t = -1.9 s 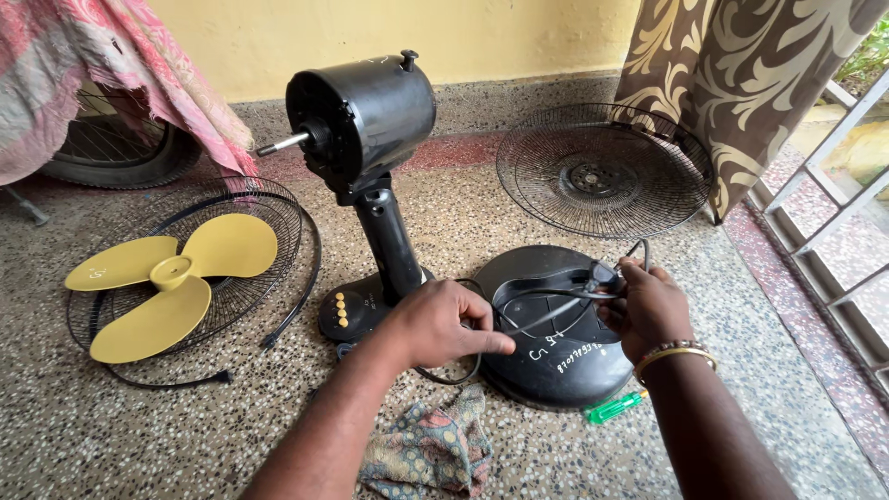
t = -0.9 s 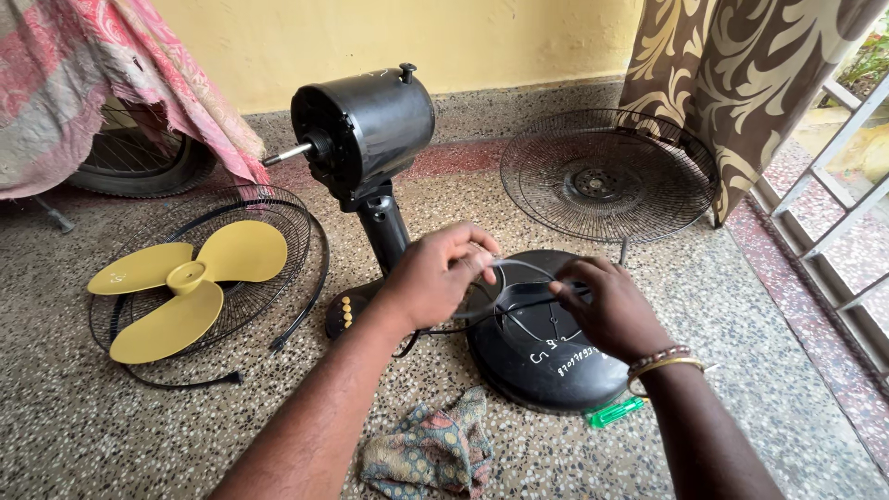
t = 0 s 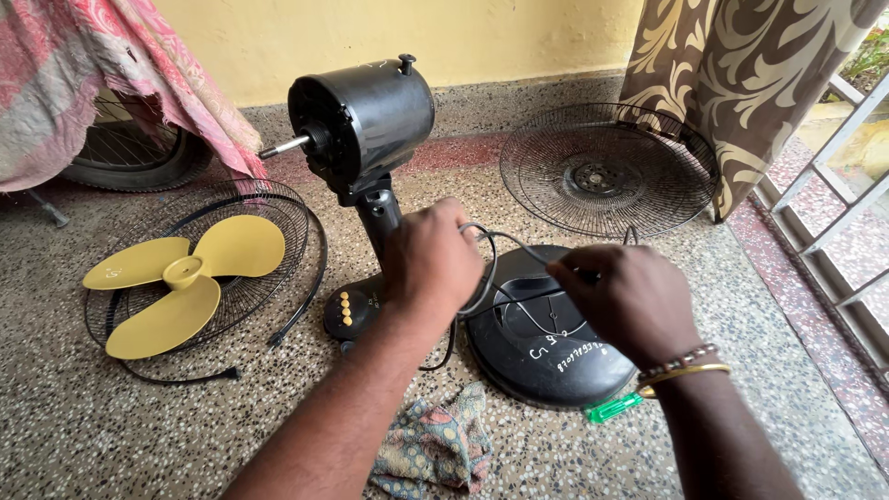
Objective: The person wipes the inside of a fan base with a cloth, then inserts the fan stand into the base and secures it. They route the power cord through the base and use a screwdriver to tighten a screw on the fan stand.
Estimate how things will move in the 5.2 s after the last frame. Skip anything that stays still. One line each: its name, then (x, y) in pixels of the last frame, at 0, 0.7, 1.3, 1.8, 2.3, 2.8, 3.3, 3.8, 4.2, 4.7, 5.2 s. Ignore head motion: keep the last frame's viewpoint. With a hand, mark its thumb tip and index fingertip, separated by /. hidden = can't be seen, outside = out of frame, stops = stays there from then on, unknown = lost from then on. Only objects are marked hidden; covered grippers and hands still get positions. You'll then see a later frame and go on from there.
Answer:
black power cord with plug: (511, 239) (534, 258) (540, 263) (535, 266) (512, 302) (547, 326) (543, 324) (533, 304) (545, 306) (544, 312) (543, 317)
left hand: (472, 231)/(467, 236) (513, 239)/(527, 244) (517, 247)/(531, 250) (512, 265)/(504, 266) (396, 170)/(413, 189) (506, 240)/(521, 240) (525, 283)/(527, 295) (510, 292)/(500, 301) (527, 307)/(522, 311) (524, 320)/(520, 323) (517, 321)/(515, 328)
right hand: (554, 272)/(562, 273) (568, 293)/(540, 247) (541, 274)/(537, 256) (557, 267)/(548, 266) (596, 264)/(595, 266) (612, 308)/(622, 310) (576, 309)/(598, 296) (561, 285)/(545, 278) (538, 319)/(532, 322) (559, 300)/(550, 303) (565, 301)/(550, 290)

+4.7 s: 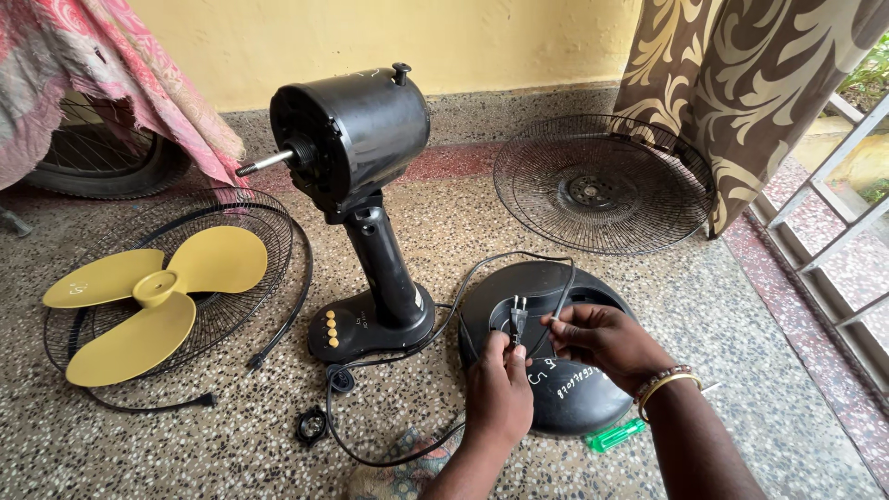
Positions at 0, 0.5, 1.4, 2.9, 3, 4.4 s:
black power cord with plug: (542, 337) (541, 343) (556, 359) (560, 352) (489, 397) (531, 288)
left hand: (521, 347)/(517, 349) (514, 348)/(512, 355) (522, 375)/(517, 382) (474, 437)/(480, 419) (205, 454)/(313, 413) (522, 293)/(506, 288)
right hand: (558, 325)/(548, 327) (565, 326)/(548, 314) (575, 315)/(575, 323) (559, 300)/(552, 305) (564, 303)/(556, 306) (550, 303)/(541, 287)

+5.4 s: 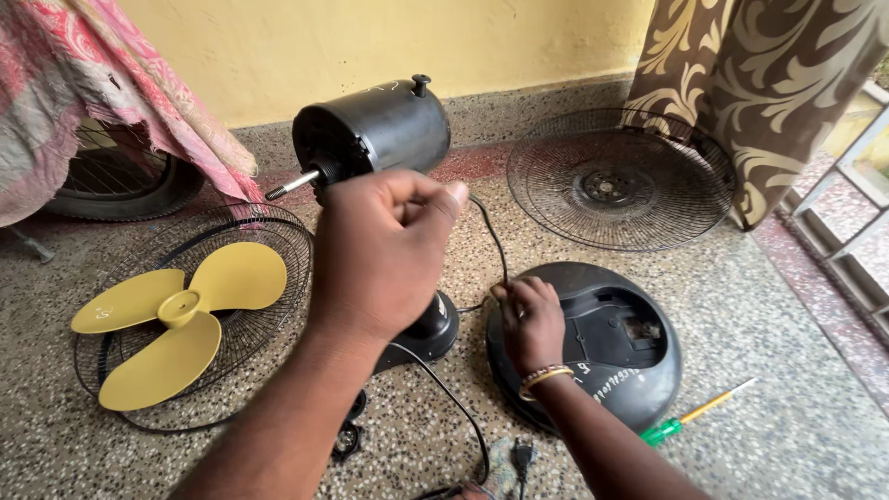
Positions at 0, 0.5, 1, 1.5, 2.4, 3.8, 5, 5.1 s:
black power cord with plug: (496, 239) (454, 223) (541, 329) (498, 404) (516, 385) (477, 363) (453, 366) (450, 368)
left hand: (459, 190)/(452, 220) (394, 122)/(407, 142) (480, 231)/(494, 219) (476, 324)/(496, 316) (562, 268)/(560, 291) (613, 316)/(606, 310) (604, 300)/(604, 297) (605, 291)/(602, 290)
right hand: (497, 289)/(504, 290) (455, 327)/(468, 332) (516, 438)/(521, 425) (524, 459)/(521, 465) (610, 317)/(624, 299) (655, 352)/(680, 328) (662, 296)/(636, 289) (654, 294)/(633, 287)

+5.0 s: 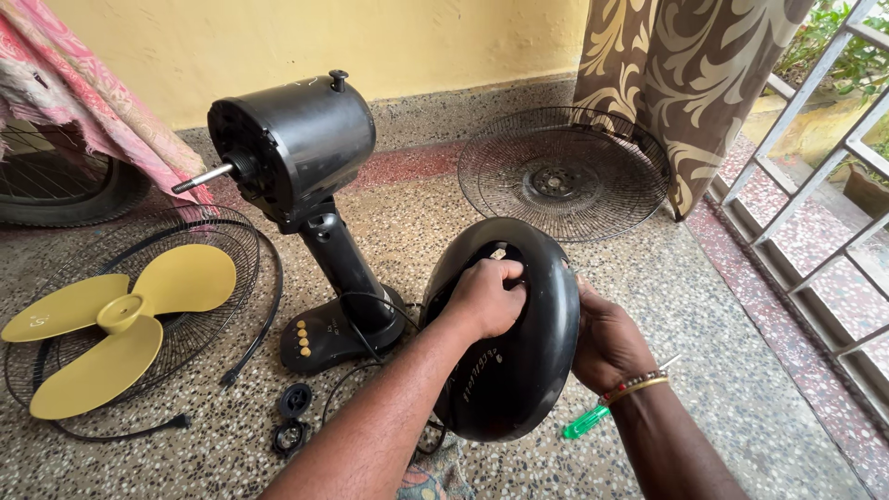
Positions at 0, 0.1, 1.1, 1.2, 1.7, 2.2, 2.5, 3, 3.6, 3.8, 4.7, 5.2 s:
black power cord with plug: (382, 354) (379, 357) (597, 263) (593, 286) (564, 308) (369, 369) (372, 373) (572, 263) (553, 276) (552, 278) (544, 327) (595, 249)
round black fan base: (507, 333) (504, 334) (488, 327) (488, 327) (485, 328) (487, 332) (489, 333) (481, 330) (482, 334) (481, 333) (476, 327) (449, 322)
left hand: (524, 285)/(526, 282) (523, 276)/(522, 275) (549, 326)/(505, 273) (546, 326)/(504, 277) (545, 329)/(498, 271) (548, 334)/(502, 271) (551, 346)/(520, 285) (541, 340)/(516, 286) (546, 350)/(525, 303) (543, 350)/(518, 306) (533, 338)/(502, 292) (487, 318)/(470, 285)
right hand: (575, 278)/(553, 273) (568, 277)/(552, 272) (685, 244)/(690, 241) (645, 279)/(640, 273) (570, 311)/(624, 260) (527, 310)/(518, 283) (526, 308)/(520, 288) (622, 245)/(623, 236) (534, 291)/(529, 274) (536, 291)/(535, 285) (527, 291)/(522, 276) (629, 243)/(637, 250)

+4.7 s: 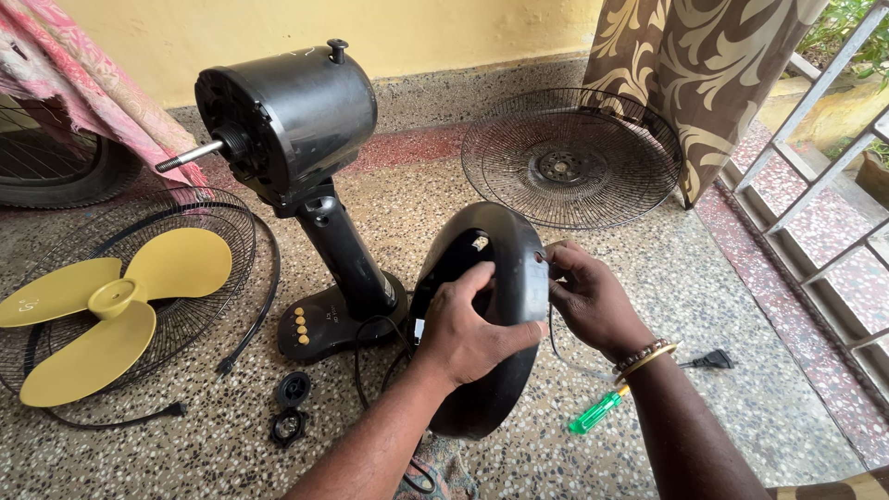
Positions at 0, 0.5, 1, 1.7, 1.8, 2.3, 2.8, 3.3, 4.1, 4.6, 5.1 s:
black power cord with plug: (551, 319) (604, 239) (619, 275) (613, 281) (611, 280) (612, 277) (678, 289) (596, 230) (679, 326) (686, 307) (678, 320)
round black fan base: (481, 319) (453, 314) (471, 328) (475, 329) (477, 330) (468, 326) stops
left hand: (542, 333)/(509, 283) (494, 312)/(476, 276) (529, 349)/(486, 273) (526, 356)/(483, 276) (534, 360)/(494, 281) (526, 354)/(490, 277) (526, 347)/(497, 283) (510, 341)/(484, 293) (521, 345)/(489, 290) (525, 347)/(473, 285) (520, 355)/(465, 287)
right hand: (535, 282)/(529, 267) (641, 234)/(649, 240) (511, 295)/(505, 255) (504, 291)/(503, 266) (506, 291)/(506, 259) (517, 296)/(507, 292) (583, 257)/(598, 235) (616, 223)/(611, 234) (531, 265)/(537, 266) (584, 238)/(590, 238) (530, 274)/(544, 278)

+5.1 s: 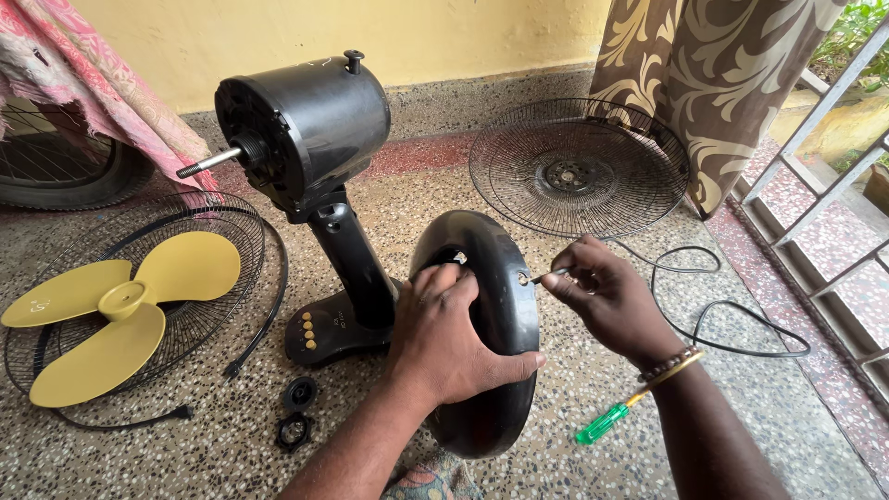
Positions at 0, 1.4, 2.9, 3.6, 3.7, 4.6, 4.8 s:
black power cord with plug: (694, 331) (688, 337) (739, 305) (738, 309) (739, 312) (649, 275) (649, 275)
round black fan base: (475, 333) (417, 321) (500, 326) (503, 325) (502, 327) (539, 334) (517, 340)
black fan stand with motor: (324, 207) (324, 207) (324, 207) (324, 207) (324, 207) (324, 203) (324, 187)
left hand: (534, 364)/(479, 295) (427, 281)/(407, 276) (586, 327)/(522, 299) (591, 320)/(530, 295) (594, 319)/(531, 295) (381, 265)/(362, 254) (370, 261)/(353, 245)
right hand: (544, 283)/(558, 287) (572, 288)/(581, 285) (579, 281)/(573, 280) (568, 273)/(574, 272) (571, 276)/(579, 267) (622, 292)/(634, 281) (599, 313)/(600, 303)

